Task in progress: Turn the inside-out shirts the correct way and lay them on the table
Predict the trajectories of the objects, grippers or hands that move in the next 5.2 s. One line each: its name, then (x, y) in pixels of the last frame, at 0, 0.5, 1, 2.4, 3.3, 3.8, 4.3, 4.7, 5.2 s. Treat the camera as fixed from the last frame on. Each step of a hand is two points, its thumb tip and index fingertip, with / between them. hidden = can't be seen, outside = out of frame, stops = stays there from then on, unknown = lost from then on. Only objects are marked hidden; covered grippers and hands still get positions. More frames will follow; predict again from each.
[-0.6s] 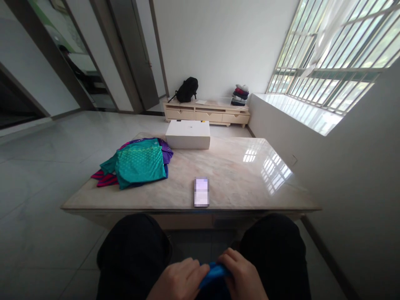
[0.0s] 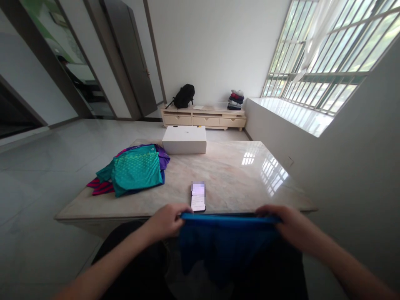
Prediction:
bright blue T-shirt: (226, 244) (251, 106) (250, 176) (253, 187) (233, 182) (233, 183) (234, 185) (235, 190) (232, 197)
left hand: (182, 218)/(193, 216) (227, 22)/(226, 41) (232, 206)/(231, 202) (225, 199)/(224, 197) (219, 209)/(221, 202) (216, 211)/(217, 211) (228, 214)/(227, 215) (224, 208)/(222, 213) (224, 223)/(221, 217)
right hand: (278, 223)/(255, 212) outside/(335, 14) (287, 205)/(285, 201) unknown

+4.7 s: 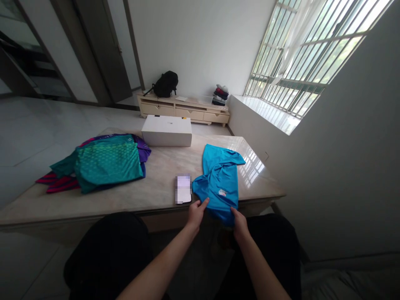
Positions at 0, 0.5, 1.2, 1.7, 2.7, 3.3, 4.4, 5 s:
bright blue T-shirt: (220, 182) (218, 187) (216, 191) (219, 189) (219, 188) (236, 213) (242, 126) (236, 161)
left hand: (210, 198)/(208, 204) (210, 212)/(207, 207) (200, 211)/(192, 200) (201, 210)/(204, 205) (204, 218)/(209, 219) (205, 221)/(215, 217) (231, 121)/(231, 124) (231, 143)/(229, 143)
right hand: (229, 204)/(228, 208) (223, 217)/(225, 216) (221, 229)/(222, 226) (242, 225)/(239, 219) (243, 208)/(231, 205) (275, 230)/(269, 221) (266, 123)/(267, 119) (254, 144)/(253, 144)

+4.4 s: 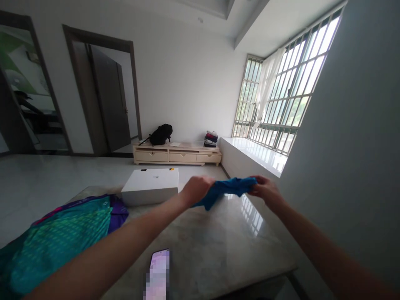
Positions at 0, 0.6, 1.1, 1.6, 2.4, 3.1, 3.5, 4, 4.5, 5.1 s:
bright blue T-shirt: (224, 189) (227, 228) (223, 221) (224, 224) stops
teal green patterned T-shirt: (59, 238) (59, 238) (59, 238) (59, 238) (59, 238) (59, 238) (70, 245) (72, 243) (70, 249) (77, 292)
left hand: (211, 185)/(213, 186) (219, 202)/(217, 201) (191, 277)/(199, 259) unknown
right hand: (248, 185)/(249, 179) (243, 202)/(243, 200) (223, 232)/(223, 221) (209, 228)/(209, 223) (213, 233)/(218, 223) (216, 237)/(217, 227) (199, 275)/(198, 267) (186, 283)/(184, 272) (185, 288)/(185, 278) outside/(179, 288)

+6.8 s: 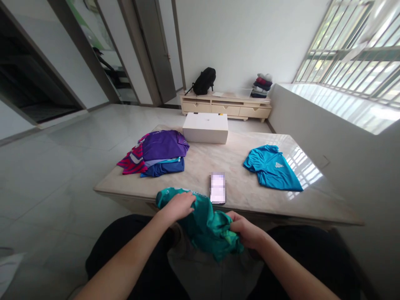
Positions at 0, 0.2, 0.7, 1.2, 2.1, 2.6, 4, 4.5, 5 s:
teal green patterned T-shirt: (206, 225) (242, 252) (251, 227) (228, 238) (213, 240) (221, 246) (222, 250) (258, 224) (257, 212)
left hand: (196, 211)/(199, 208) (221, 265)/(229, 257) (236, 269)/(240, 248) unknown
right hand: (226, 234)/(223, 234) (243, 225)/(234, 218) (254, 205)/(245, 195) (249, 221)/(239, 218) (232, 232)/(230, 233) (226, 243)/(228, 238) (229, 254)/(222, 244) (266, 202)/(259, 198) (272, 193)/(265, 189)

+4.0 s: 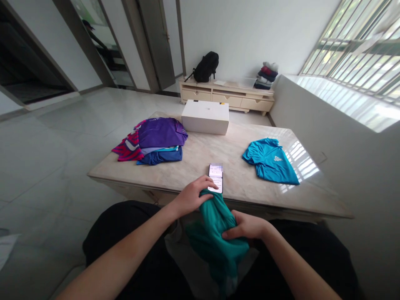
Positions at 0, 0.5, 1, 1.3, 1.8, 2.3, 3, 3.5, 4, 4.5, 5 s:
teal green patterned T-shirt: (217, 238) (256, 214) (256, 203) (253, 206) (258, 201) (233, 209) (200, 226) (203, 232) (227, 219) (228, 221) (229, 228)
left hand: (212, 196)/(219, 191) (237, 230)/(241, 228) (230, 237)/(234, 238) (225, 225)/(229, 225) (232, 220)/(226, 230) (207, 196)/(213, 200) (210, 210)/(211, 215) (209, 232)/(208, 231) (194, 191)/(198, 195) (206, 194)/(215, 189) (191, 184)/(195, 188)
right hand: (224, 241)/(217, 231) (264, 194)/(257, 190) (270, 185)/(264, 181) (270, 179)/(266, 175) (280, 177)/(281, 173) (273, 178)/(273, 175) (227, 204)/(226, 206) (224, 218)/(223, 220) (264, 211)/(251, 202) (278, 196)/(277, 205) (284, 194)/(278, 189)

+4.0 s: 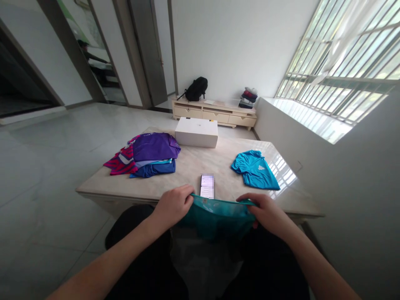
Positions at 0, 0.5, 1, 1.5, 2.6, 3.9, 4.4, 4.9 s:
teal green patterned T-shirt: (219, 218) (219, 218) (219, 222) (218, 223) (216, 259) (212, 248) (219, 234) (220, 224)
left hand: (189, 196)/(193, 199) (200, 196)/(208, 192) (188, 187)/(191, 190) (199, 198)/(196, 190) (227, 211)/(228, 211) (225, 212)/(224, 213) (214, 197)/(218, 196) (212, 198)/(214, 191)
right hand: (248, 209)/(238, 203) (257, 194)/(257, 202) (260, 191)/(257, 188) (268, 183)/(268, 185) (229, 219)/(229, 214) (222, 217)/(221, 218) (237, 201)/(229, 201) (245, 198)/(235, 200)

